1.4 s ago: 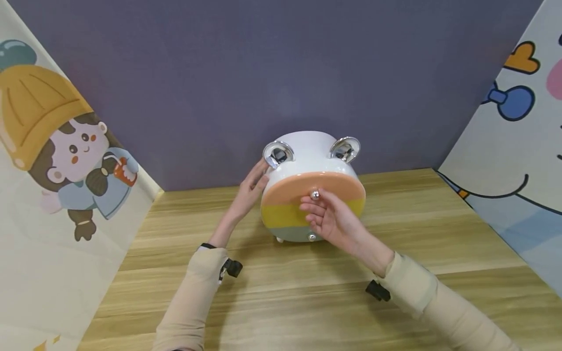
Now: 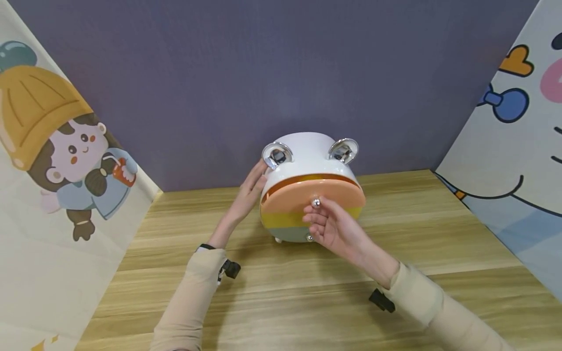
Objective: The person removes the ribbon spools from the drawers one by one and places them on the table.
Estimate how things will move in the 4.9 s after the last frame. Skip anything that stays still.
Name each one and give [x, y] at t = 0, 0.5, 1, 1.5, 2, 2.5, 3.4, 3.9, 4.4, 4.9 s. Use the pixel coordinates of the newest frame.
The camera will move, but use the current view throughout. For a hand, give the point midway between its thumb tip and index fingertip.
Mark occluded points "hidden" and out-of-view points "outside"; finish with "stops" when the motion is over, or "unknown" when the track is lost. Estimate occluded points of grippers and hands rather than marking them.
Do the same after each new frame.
peach drawer with silver knob: [313, 195] [313, 198] [315, 201] [316, 206] [317, 210] [318, 213] [320, 219] stops
right hand: [316, 202] [319, 206] [321, 212] [323, 218] [323, 225] [325, 232] [330, 245] [328, 253] [349, 276] [343, 211]

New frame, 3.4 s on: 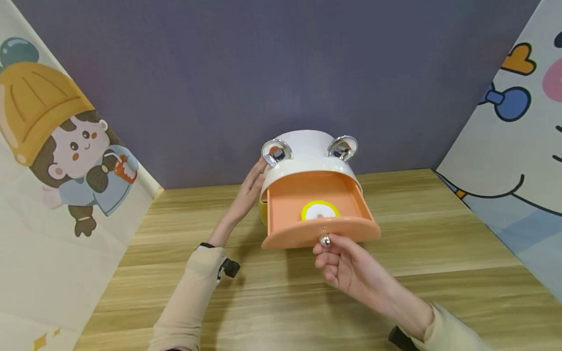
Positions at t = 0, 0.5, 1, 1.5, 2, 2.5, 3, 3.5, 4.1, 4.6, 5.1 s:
yellow ribbon spool: [321, 213] [321, 213] [321, 213] [321, 213] [321, 213] [321, 213] [321, 213] [316, 211] [315, 211] [313, 203] [316, 198]
right hand: [327, 242] [326, 250] [345, 272] [340, 208] [333, 197] [326, 205] [323, 210] [320, 215] [319, 217] [322, 210] [328, 201]

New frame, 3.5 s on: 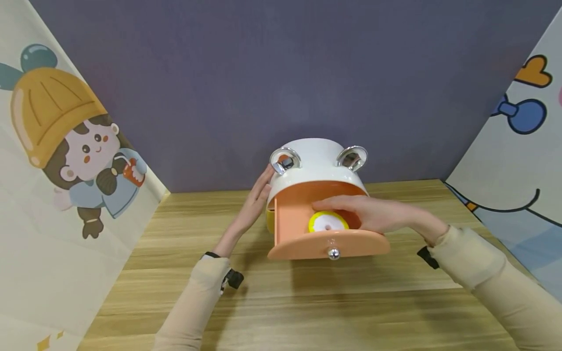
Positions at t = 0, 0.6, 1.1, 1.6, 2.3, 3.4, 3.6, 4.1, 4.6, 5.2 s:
yellow ribbon spool: [328, 223] [329, 223] [329, 215] [334, 210] [352, 204] [399, 212] [403, 215] [408, 227] [406, 241] [398, 254]
right hand: [328, 224] [327, 227] [330, 219] [337, 210] [356, 204] [402, 213] [407, 215] [412, 228] [409, 243] [402, 256]

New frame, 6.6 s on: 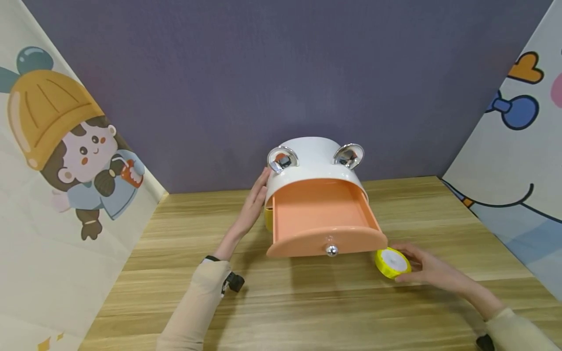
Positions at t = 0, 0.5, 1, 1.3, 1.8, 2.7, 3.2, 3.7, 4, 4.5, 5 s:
yellow ribbon spool: [393, 263] [390, 270] [387, 272] [385, 272] [380, 270] stops
right hand: [396, 265] [392, 269] [391, 273] [391, 275] [390, 275] [360, 279] [337, 268] [332, 259] [331, 257] [329, 252] [327, 239]

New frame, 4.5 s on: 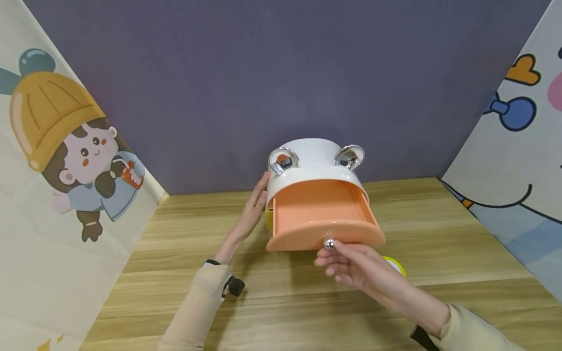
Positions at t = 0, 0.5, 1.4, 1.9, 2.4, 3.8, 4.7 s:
peach drawer with silver knob: [324, 218] [323, 215] [319, 205] [318, 199] stops
right hand: [331, 252] [329, 240] [322, 219] [320, 210] [318, 205] [316, 227] [317, 227]

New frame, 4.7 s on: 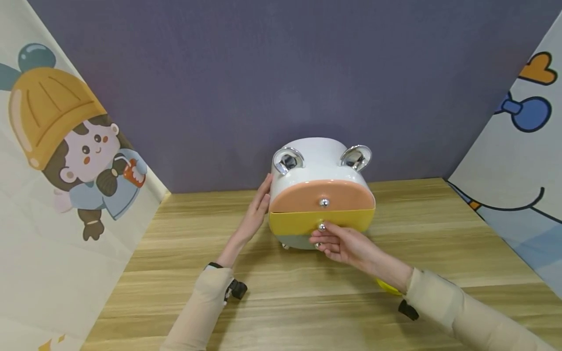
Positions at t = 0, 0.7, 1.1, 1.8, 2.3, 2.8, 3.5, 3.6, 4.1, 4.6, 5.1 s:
yellow drawer with silver knob: [322, 223] [322, 226] [324, 229] [324, 234] [326, 239] [327, 243] [329, 247] [329, 248] [330, 250] [331, 253] [332, 256]
right hand: [321, 229] [322, 234] [323, 239] [324, 247] [326, 255] [327, 262] [328, 271] [329, 273] [330, 278] [331, 283] [333, 289]

